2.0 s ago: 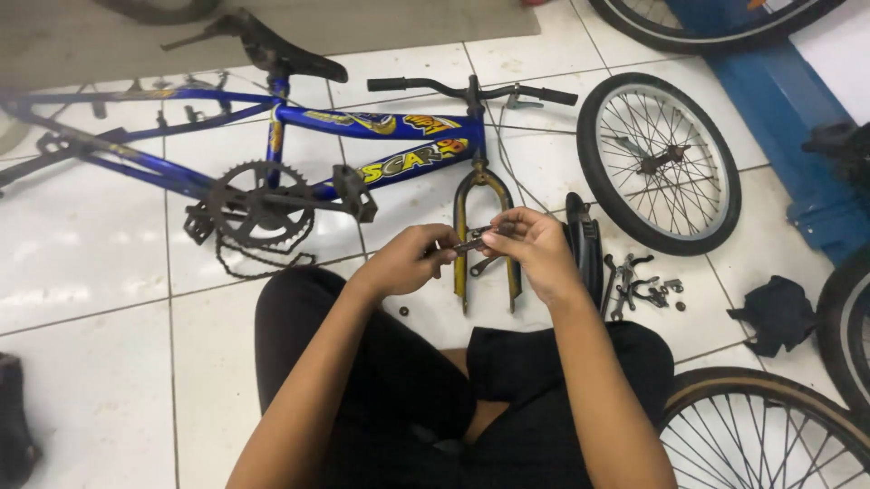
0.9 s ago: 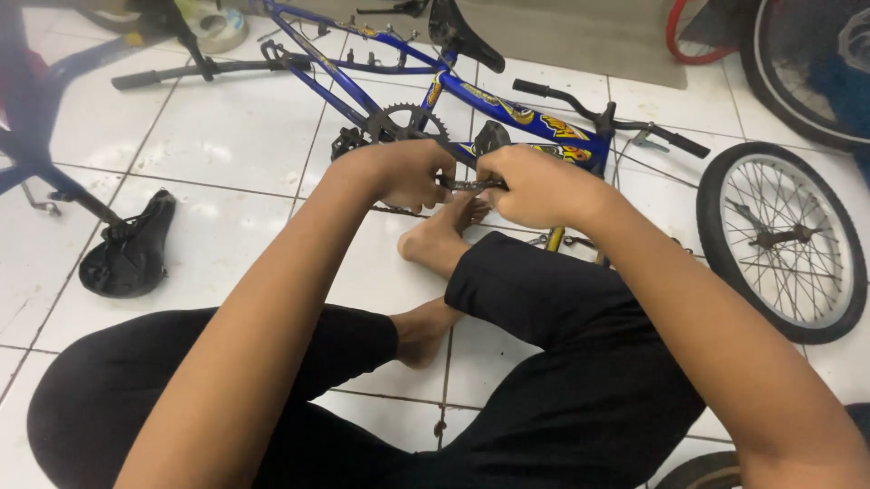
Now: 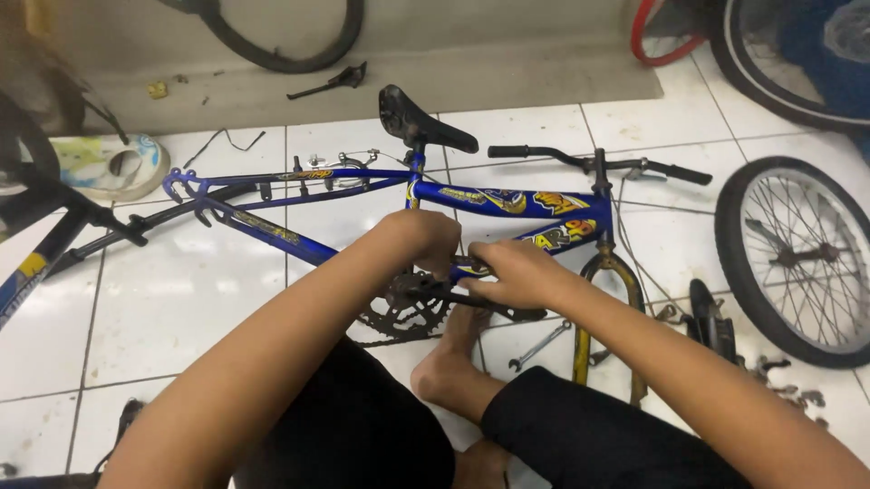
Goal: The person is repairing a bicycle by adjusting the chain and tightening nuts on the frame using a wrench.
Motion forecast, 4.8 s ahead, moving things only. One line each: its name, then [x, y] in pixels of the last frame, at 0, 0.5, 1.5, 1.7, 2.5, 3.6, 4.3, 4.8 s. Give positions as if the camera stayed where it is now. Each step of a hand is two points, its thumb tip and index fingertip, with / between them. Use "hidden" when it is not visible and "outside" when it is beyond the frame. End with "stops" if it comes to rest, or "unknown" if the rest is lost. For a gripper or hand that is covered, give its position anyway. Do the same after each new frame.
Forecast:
pair of small open-end wrenches: [469, 264] [507, 291] [489, 226] [478, 220] [500, 184] [504, 158] [508, 163] [509, 155]
blue bicycle frame: [415, 200] [415, 200] [425, 212] [422, 213] [436, 224] [438, 224] [445, 229] [433, 218]
left hand: [434, 276]/[435, 266] [417, 267]/[430, 250] [360, 191]/[341, 181] [357, 191]/[341, 179] [375, 262]/[358, 280] [377, 274]/[376, 289] [396, 283]/[383, 301] [347, 208]/[343, 222]
right hand: [467, 284]/[478, 265] [528, 297]/[533, 295] [510, 227]/[507, 227] [497, 205]/[492, 209] [498, 190]/[503, 205] [511, 161]/[524, 172] [517, 166]/[525, 170] [513, 157]/[520, 160]

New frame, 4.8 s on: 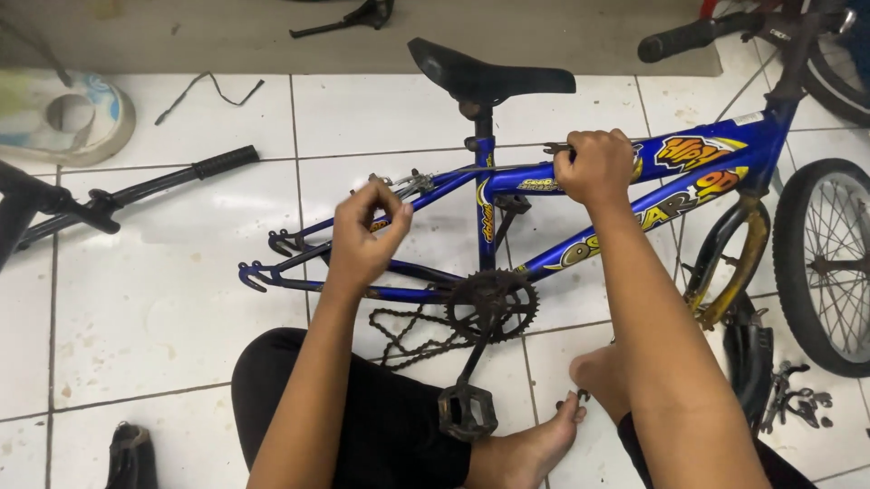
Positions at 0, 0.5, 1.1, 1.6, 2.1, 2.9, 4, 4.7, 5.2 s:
pair of small open-end wrenches: [560, 149] [545, 199] [522, 197] [461, 169] [502, 175] [454, 198] [473, 142] [458, 144] [484, 130]
blue bicycle frame: [487, 217] [489, 216] [493, 212] [498, 190] [490, 191] [480, 193] [496, 201] [487, 205] [485, 200]
left hand: [411, 205]/[401, 221] [427, 202]/[431, 184] [421, 202]/[421, 168] [398, 211]/[402, 182] [409, 196]/[411, 184] [395, 181]/[397, 181] [396, 197]/[399, 195] [395, 198]/[390, 202] [393, 205]/[387, 203]
right hand: [567, 153]/[571, 156] [574, 187]/[565, 185] [547, 214]/[555, 208] [465, 178]/[467, 168] [495, 178]/[482, 154] [451, 203]/[439, 188] [468, 151]/[464, 148] [454, 153]/[452, 154] [470, 132]/[462, 126]

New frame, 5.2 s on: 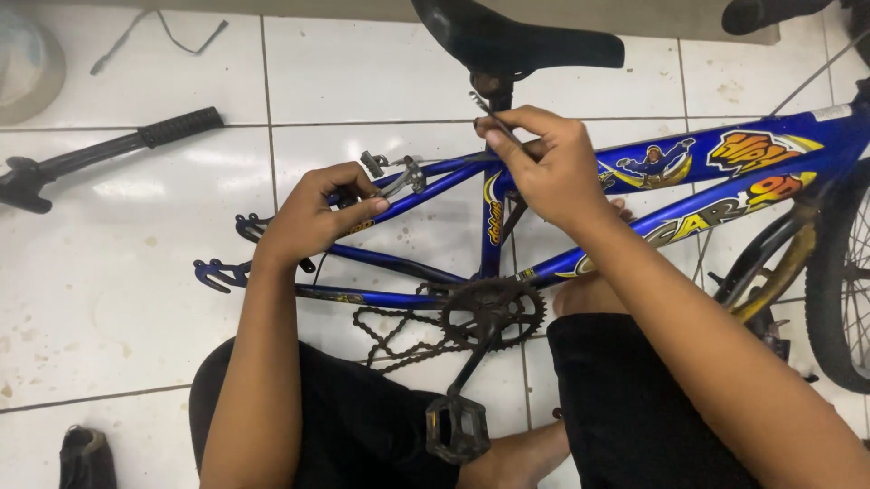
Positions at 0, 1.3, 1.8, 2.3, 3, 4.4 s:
pair of small open-end wrenches: [506, 130] [486, 195] [466, 220] [455, 205] hidden [448, 200]
left hand: [384, 208]/[376, 205] [383, 199]/[394, 189] [378, 185]/[386, 156] [414, 208]/[417, 153] [415, 221]/[413, 148] [394, 213]/[409, 148]
right hand: [488, 132]/[479, 123] [470, 190]/[466, 212] [469, 232]/[456, 217] [464, 213]/[454, 204] [454, 195]/[459, 208] [468, 196]/[462, 211]

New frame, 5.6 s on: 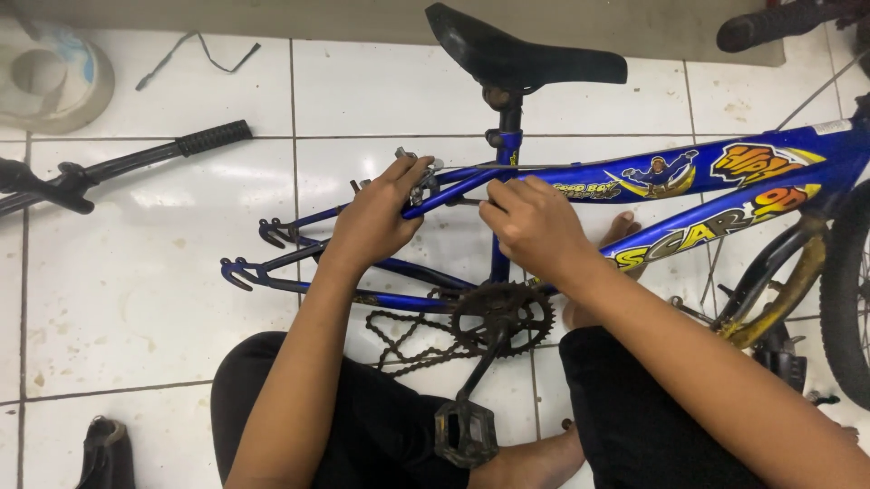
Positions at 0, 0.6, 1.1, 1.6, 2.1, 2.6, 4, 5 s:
pair of small open-end wrenches: [476, 202] [465, 199] [487, 217] [444, 221] [442, 213] [447, 204] [463, 204] [471, 226]
right hand: [502, 203]/[490, 213] [471, 192]/[477, 206] [492, 212]/[496, 208] [440, 223]/[452, 211] [443, 211]/[442, 211] [444, 208]/[440, 223] [453, 210]/[448, 227] [470, 221]/[462, 221]

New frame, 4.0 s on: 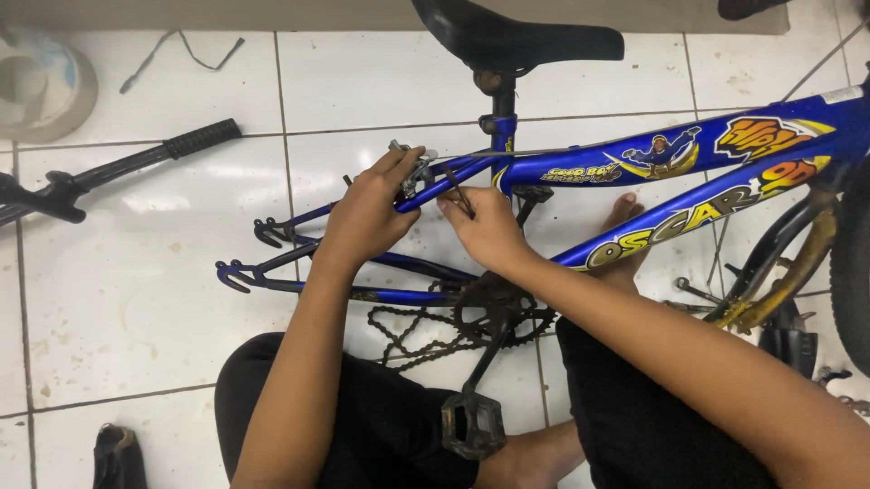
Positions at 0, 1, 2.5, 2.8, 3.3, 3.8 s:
pair of small open-end wrenches: [461, 196] [470, 218] [495, 189] [490, 193] [484, 194] [485, 201]
right hand: [450, 202]/[446, 220] [468, 213]/[460, 213] [511, 172]/[488, 164] [530, 155]/[480, 164] [530, 144]/[474, 166] [498, 196]/[491, 183]

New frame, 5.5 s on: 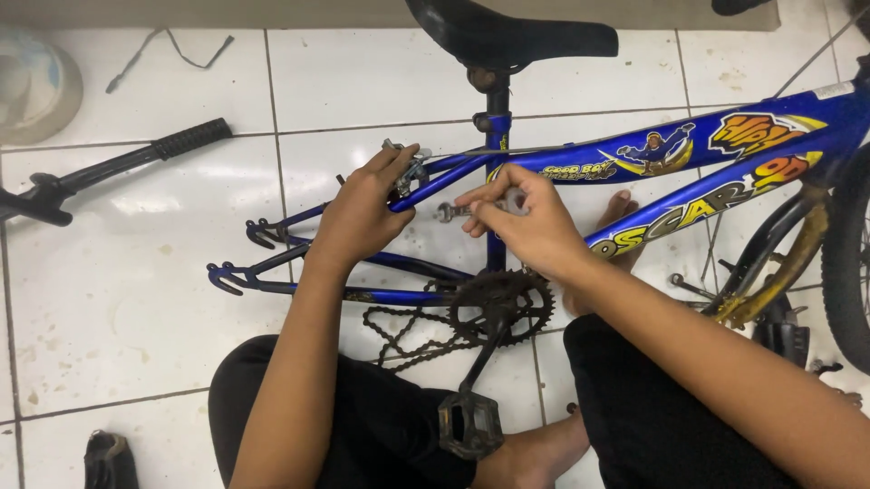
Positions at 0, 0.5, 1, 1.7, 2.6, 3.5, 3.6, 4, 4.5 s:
pair of small open-end wrenches: [481, 208] [481, 194] [464, 217] [498, 200] [532, 244] [519, 245] [519, 245] [509, 245] [529, 272]
blue bicycle frame: [496, 200] [495, 199] [496, 200] [491, 204] [482, 223] stops
left hand: [403, 211]/[416, 143] [400, 211]/[415, 145] [401, 213]/[417, 147] [396, 216]/[405, 150] [472, 267]/[463, 219] [459, 274]/[448, 220] [457, 274]/[445, 220] [450, 261]/[438, 212] [483, 286]/[478, 248]
right hand: [477, 206]/[483, 200] [474, 186]/[472, 179] [445, 217]/[440, 215] [491, 208]/[496, 197] [538, 260]/[561, 236] [525, 263]/[551, 241] [523, 266]/[552, 244] [515, 267]/[543, 248] [580, 301]/[601, 263]

